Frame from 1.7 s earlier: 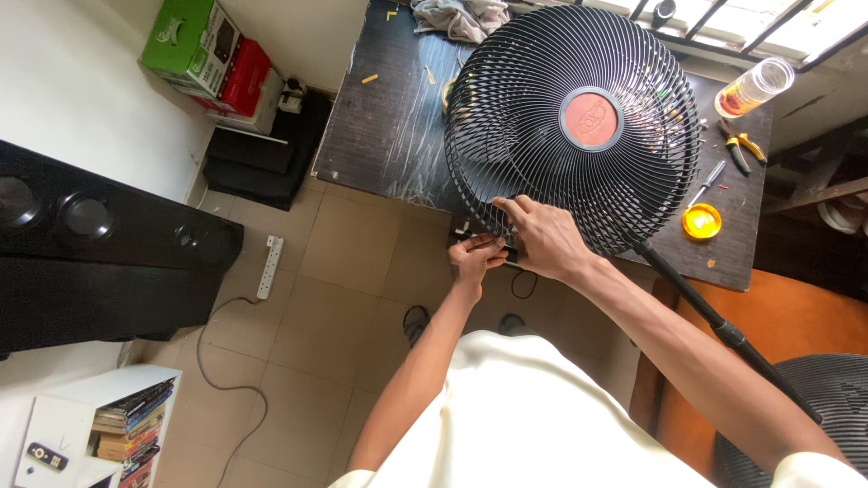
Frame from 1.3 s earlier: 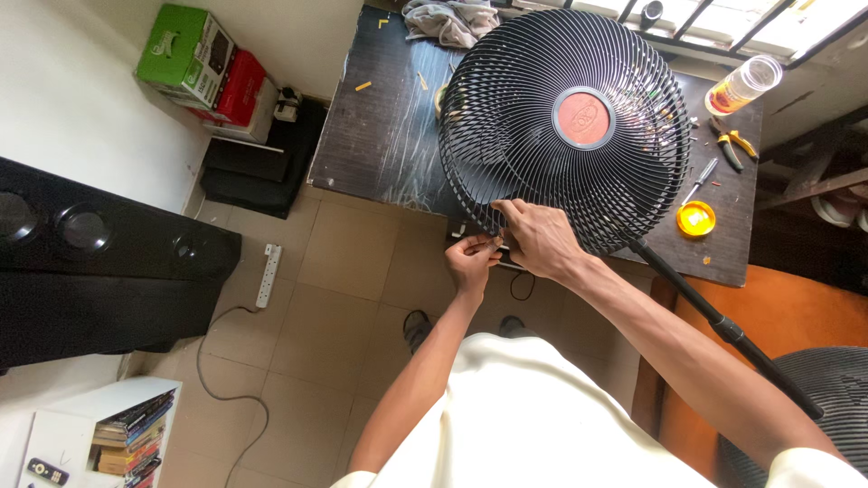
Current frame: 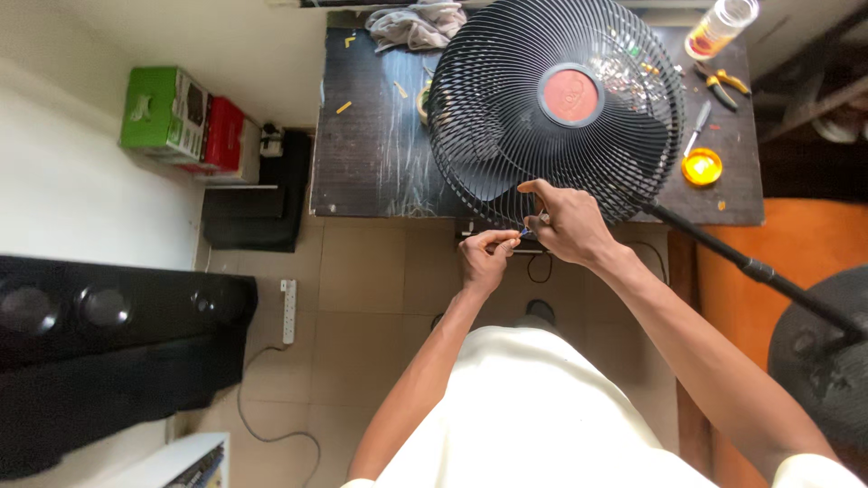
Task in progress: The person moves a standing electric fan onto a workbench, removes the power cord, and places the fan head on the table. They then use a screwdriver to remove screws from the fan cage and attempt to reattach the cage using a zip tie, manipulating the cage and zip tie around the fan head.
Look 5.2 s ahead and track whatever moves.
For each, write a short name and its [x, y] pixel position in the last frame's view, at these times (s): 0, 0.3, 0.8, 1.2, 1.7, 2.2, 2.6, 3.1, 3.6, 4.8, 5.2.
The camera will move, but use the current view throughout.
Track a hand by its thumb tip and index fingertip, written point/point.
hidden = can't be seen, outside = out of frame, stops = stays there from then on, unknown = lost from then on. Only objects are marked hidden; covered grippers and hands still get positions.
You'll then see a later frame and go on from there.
small blue-collared screwdriver: [530, 230] [567, 237] [730, 250] [780, 233] [776, 189] [739, 167] [754, 152] [709, 161] [548, 199] [470, 90] [473, 71]
left hand: [512, 239]/[514, 231] [531, 253]/[536, 250] [699, 248]/[706, 256] [750, 236]/[755, 254] [748, 196]/[746, 212] [733, 176]/[730, 184] [746, 149]/[741, 154] [682, 164]/[679, 172] [512, 211]/[523, 215] [419, 139]/[424, 140] [428, 77]/[458, 96]
right hand: [530, 220]/[523, 188] [570, 230]/[576, 205] [747, 256]/[730, 250] [777, 245]/[768, 244] [766, 196]/[761, 205] [729, 167]/[731, 179] [758, 148]/[754, 162] [722, 155]/[715, 151] [556, 189]/[553, 193] [474, 94]/[477, 87] [474, 75]/[477, 70]

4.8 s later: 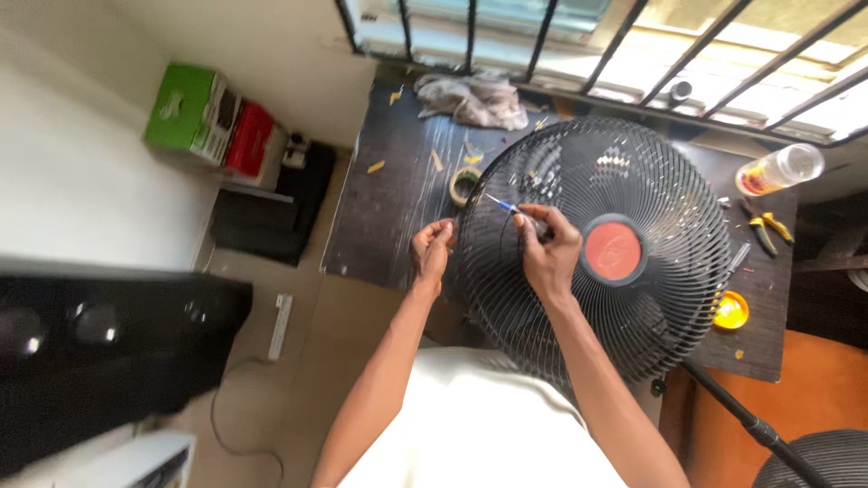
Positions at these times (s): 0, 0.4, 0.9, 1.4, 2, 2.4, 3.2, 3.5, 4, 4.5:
small blue-collared screwdriver: [517, 211] [524, 194] [507, 184] [489, 199] [478, 202] [480, 204] hidden hidden hidden hidden
left hand: [449, 226]/[454, 225] [471, 166]/[499, 187] [481, 149]/[514, 189] [475, 182]/[493, 207] [466, 188]/[475, 206] [467, 189]/[474, 208] stops
right hand: [520, 217]/[525, 210] [525, 199]/[528, 194] [506, 183]/[511, 184] [488, 198]/[493, 199] [469, 194]/[473, 197] [471, 198]/[477, 200] [464, 191]/[480, 214] [474, 220]/[480, 203] [469, 193]/[481, 225] [467, 205]/[466, 189]

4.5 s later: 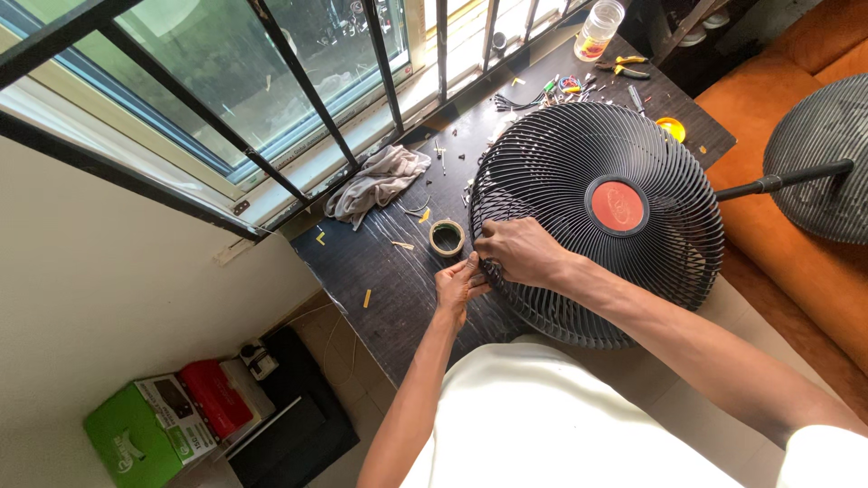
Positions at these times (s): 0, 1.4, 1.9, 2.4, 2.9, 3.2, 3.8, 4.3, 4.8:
right hand: [498, 259]/[484, 250] [481, 249]/[508, 255] [503, 258]/[488, 247] [488, 255]/[501, 244] [489, 245]/[522, 256] [500, 257]/[493, 240] [506, 254]/[494, 242] [491, 253]/[491, 226] [501, 251]/[491, 220]

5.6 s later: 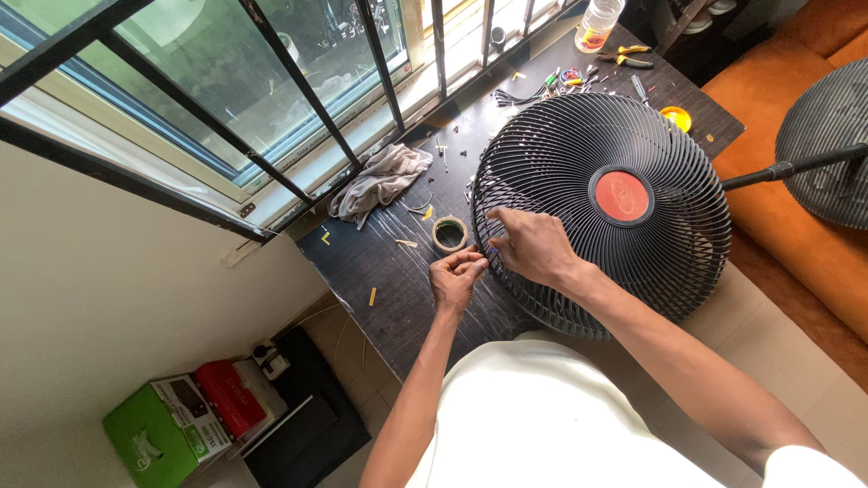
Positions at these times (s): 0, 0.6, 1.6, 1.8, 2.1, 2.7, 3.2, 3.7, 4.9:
small blue-collared screwdriver: hidden [516, 227] [508, 257] [580, 251] [737, 243] outside [829, 130] [708, 113] [616, 90]
left hand: [484, 261]/[478, 249] [487, 255]/[477, 248] [491, 271]/[502, 273] [560, 260]/[567, 267] [707, 254]/[708, 273] [834, 210]/[836, 234] [786, 144]/[767, 136] [747, 119]/[696, 114] [676, 101]/[664, 91]
right hand: [490, 241]/[491, 213] [503, 228]/[502, 202] [523, 260]/[515, 260] [595, 254]/[568, 253] [733, 256]/[717, 258] outside [816, 138]/[811, 148] [694, 121]/[697, 124] [614, 99]/[602, 104]

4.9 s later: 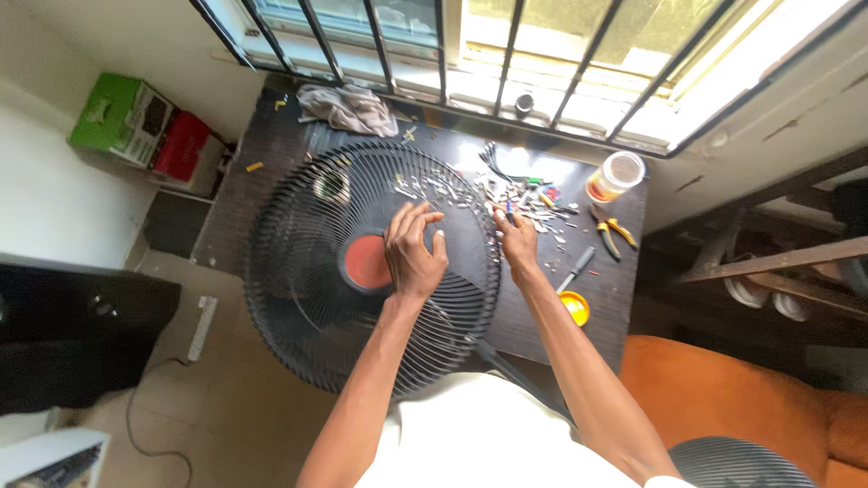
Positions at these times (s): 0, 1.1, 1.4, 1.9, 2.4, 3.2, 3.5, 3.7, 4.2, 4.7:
small blue-collared screwdriver: [510, 211] [497, 194] [467, 180] [467, 152] [437, 148] [438, 150] stops
left hand: [439, 234]/[437, 216] [412, 191]/[399, 160] [436, 155]/[431, 140] [432, 159]/[441, 166] [427, 155]/[438, 160] stops
right hand: [497, 214]/[492, 210] [484, 189]/[495, 202] [468, 175]/[476, 173] [464, 151]/[475, 149] [438, 146]/[445, 142] [440, 143]/[447, 140] [442, 144]/[447, 139] [445, 145]/[448, 140] stops

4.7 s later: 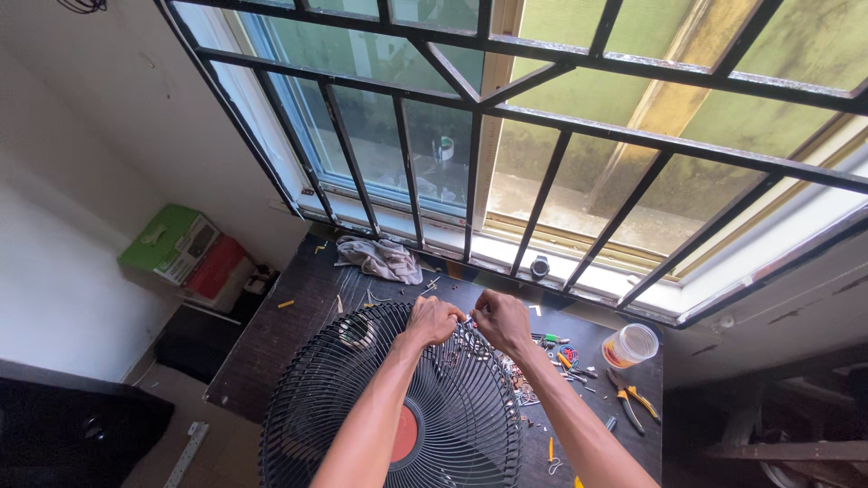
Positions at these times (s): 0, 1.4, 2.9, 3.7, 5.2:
black standing fan with red hub cap: [404, 434] [404, 434] [424, 390] [409, 388] [410, 361]
small blue-collared screwdriver: [471, 316] [512, 322] [565, 376] [556, 408] outside
left hand: [454, 316]/[464, 320] [438, 330]/[430, 300] [322, 391]/[338, 399] [334, 354]/[328, 336] outside
right hand: [474, 312]/[480, 311] [510, 321]/[517, 324] [568, 378]/[561, 392] [556, 420]/[555, 429] outside

